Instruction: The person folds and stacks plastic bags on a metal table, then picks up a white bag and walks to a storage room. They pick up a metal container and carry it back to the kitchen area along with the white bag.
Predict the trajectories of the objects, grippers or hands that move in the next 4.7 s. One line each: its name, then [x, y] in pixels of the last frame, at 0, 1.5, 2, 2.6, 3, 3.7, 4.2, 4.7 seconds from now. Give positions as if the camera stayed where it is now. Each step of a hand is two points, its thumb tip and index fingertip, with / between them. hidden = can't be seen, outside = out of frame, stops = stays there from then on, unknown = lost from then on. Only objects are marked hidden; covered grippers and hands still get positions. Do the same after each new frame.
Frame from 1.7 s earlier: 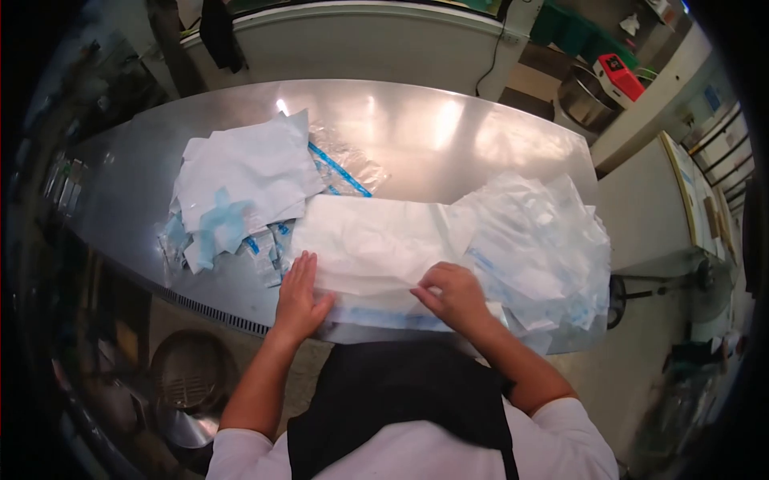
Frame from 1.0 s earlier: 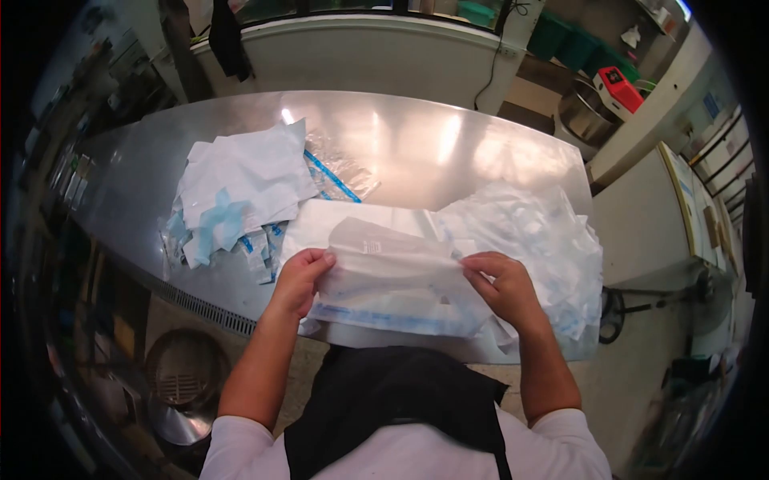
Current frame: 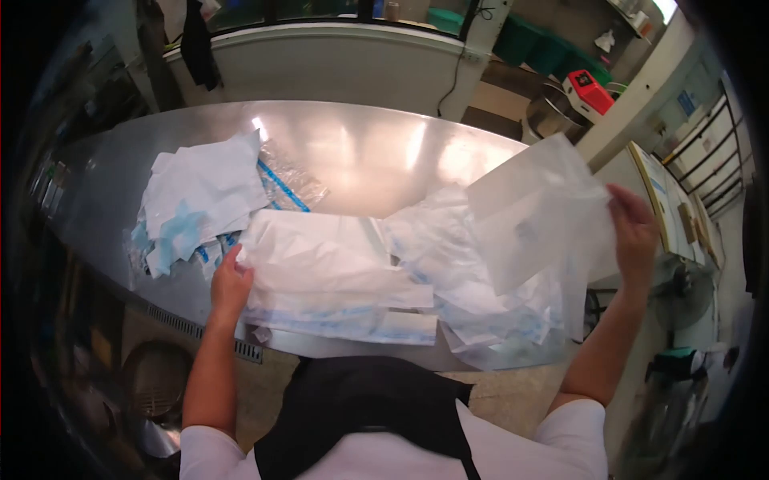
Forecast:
light blue plastic strip: hidden [200, 249] [195, 262] [194, 267] [194, 246] [189, 231] stops
left hand: [250, 269]/[239, 244] [190, 234]/[192, 237] [187, 240]/[194, 245] [192, 241]/[197, 247] [192, 240]/[198, 249] [179, 220]/[183, 230] [237, 278]/[236, 249] [266, 288]/[260, 254]
right hand: [611, 200]/[607, 186] [208, 238]/[206, 231] [196, 249]/[191, 238] [196, 249]/[190, 243] [194, 245]/[191, 241] [236, 239]/[240, 240] [271, 251]/[273, 253] [307, 265]/[312, 247]

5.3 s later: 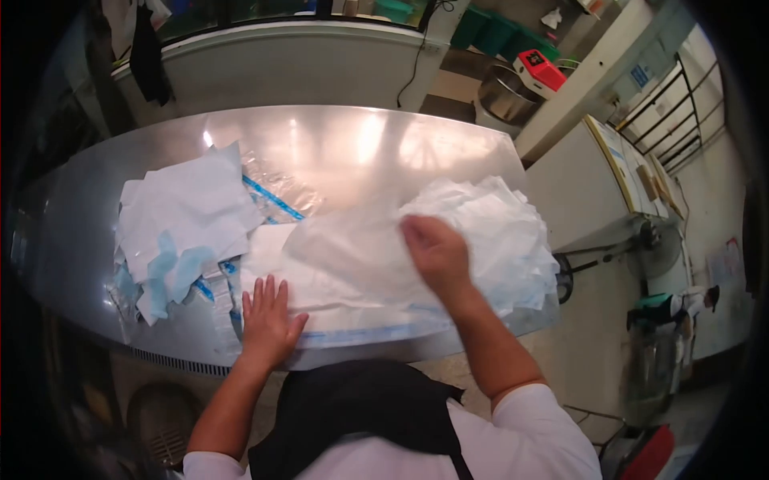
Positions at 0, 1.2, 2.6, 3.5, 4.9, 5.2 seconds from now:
pile of translucent plastic bags: [493, 246] [493, 246] [493, 246] [493, 246] [462, 254] [456, 254]
white plastic carrier bag: [190, 210] [190, 210] [158, 150] [280, 218] [351, 269] [378, 252]
left hand: [303, 317]/[282, 282] [140, 242]/[132, 235] [109, 125]/[122, 120] [317, 264]/[323, 242] [455, 278]/[431, 254] [465, 271]/[462, 255]
right hand: [407, 228]/[410, 219] [416, 215]/[418, 203] [349, 224]/[350, 213] [340, 201]/[326, 226] [488, 248]/[490, 208] [475, 277]/[476, 227]

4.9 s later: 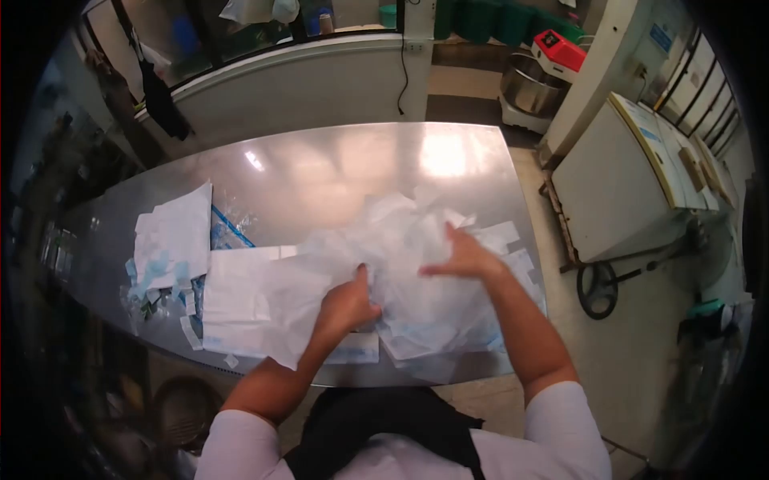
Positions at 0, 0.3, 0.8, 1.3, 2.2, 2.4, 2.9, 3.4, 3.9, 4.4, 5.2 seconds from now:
pile of translucent plastic bags: [415, 276] [406, 277] [524, 245] [475, 307] hidden hidden hidden hidden hidden hidden hidden
white plastic carrier bag: [306, 288] [339, 272] [311, 254] [349, 229] [412, 217] [425, 226] [368, 249] [406, 300] [602, 431] [624, 455] [689, 411]
left hand: [381, 307]/[361, 277] [396, 299]/[399, 279] [266, 284]/[245, 201] [331, 264]/[336, 235] [379, 312]/[352, 265] [416, 368]/[427, 346] [278, 328]/[273, 299] [275, 241]/[294, 225] [650, 411]/[649, 387] [653, 421]/[653, 419] [700, 411]/[703, 404]
right hand: [424, 273]/[447, 221] [405, 306]/[412, 248] [494, 240]/[486, 233] [417, 206]/[426, 185] [386, 223]/[404, 200] [397, 229]/[414, 205] [408, 237]/[435, 211] [511, 333]/[520, 334] [646, 439]/[639, 438] [644, 442]/[642, 442] [687, 408]/[693, 416]

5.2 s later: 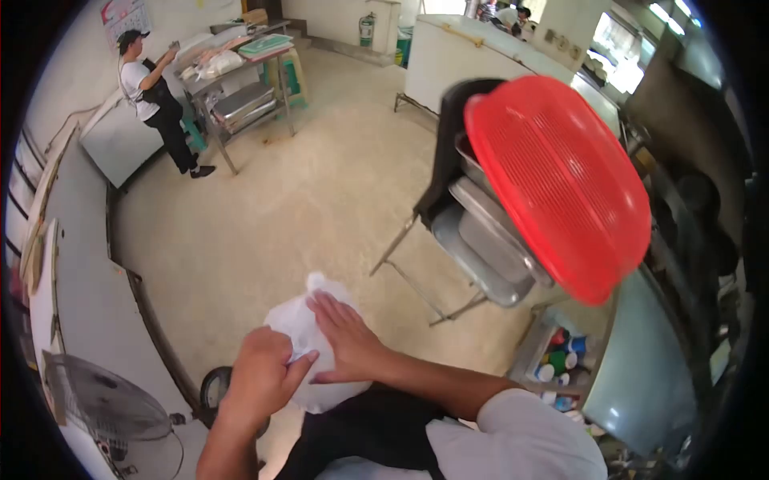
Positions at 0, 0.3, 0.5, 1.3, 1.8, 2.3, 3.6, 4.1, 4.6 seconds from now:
white plastic carrier bag: [315, 346] [242, 191] [264, 142] [376, 35] outside [436, 2] hidden hidden hidden
left hand: [310, 354]/[288, 357] [270, 176]/[271, 162] [283, 123]/[279, 121] [327, 75]/[325, 77] [355, 32]/[354, 33] [348, 28]/[346, 31] [298, 8]/[297, 10] [279, 11]/[278, 13] outside/[261, 1]
right hand: [317, 373]/[312, 299] [270, 199]/[267, 179] [281, 153]/[284, 146] [392, 27]/[398, 28] outside outside [342, 20]/[343, 22] [290, 16]/[292, 17] [294, 13]/[294, 15]

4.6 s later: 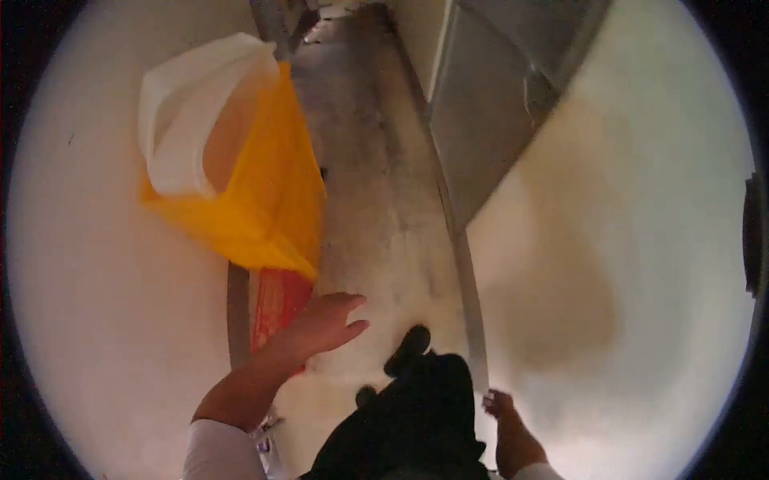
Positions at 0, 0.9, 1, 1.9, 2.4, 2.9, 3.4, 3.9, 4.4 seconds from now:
left hand: [365, 321]/[362, 299] [396, 17]/[395, 19] outside outside outside outside [270, 9]/[272, 12] [254, 15]/[255, 20] [248, 20]/[249, 25]
right hand: [491, 385]/[485, 386] [457, 139]/[456, 142] [463, 120]/[463, 128] [361, 13]/[362, 15] [373, 5]/[376, 11] outside outside outside/[237, 7] outside

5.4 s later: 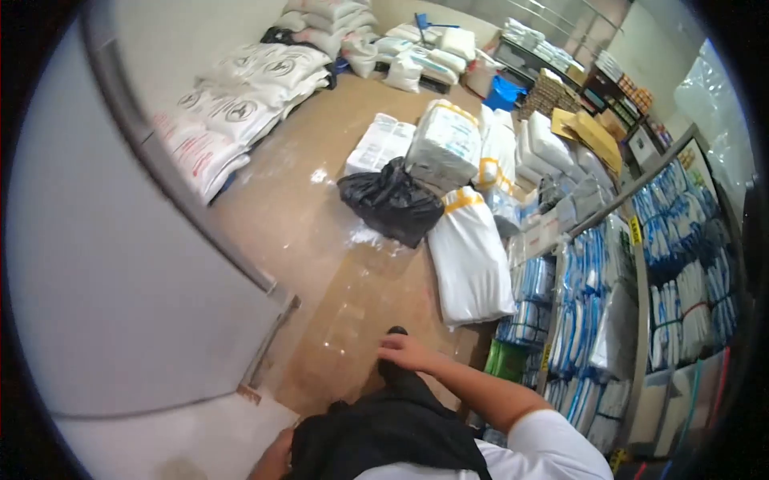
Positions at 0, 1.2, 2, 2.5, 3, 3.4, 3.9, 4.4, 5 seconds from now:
left hand: [302, 436]/[298, 435] [265, 149]/[263, 155] [294, 75]/[291, 77] [347, 56]/[339, 63] [405, 45]/[402, 47] [445, 50]/[444, 51] [468, 59]/[466, 61] [476, 69]/[474, 69] [479, 68]/[477, 70]
right hand: [379, 352]/[382, 343] [392, 161]/[397, 168] [369, 106]/[370, 117] [409, 61]/[410, 67] [430, 77]/[432, 83] [445, 91]/[443, 95] [466, 72]/[462, 74] [456, 61]/[452, 64] [434, 73]/[429, 76]

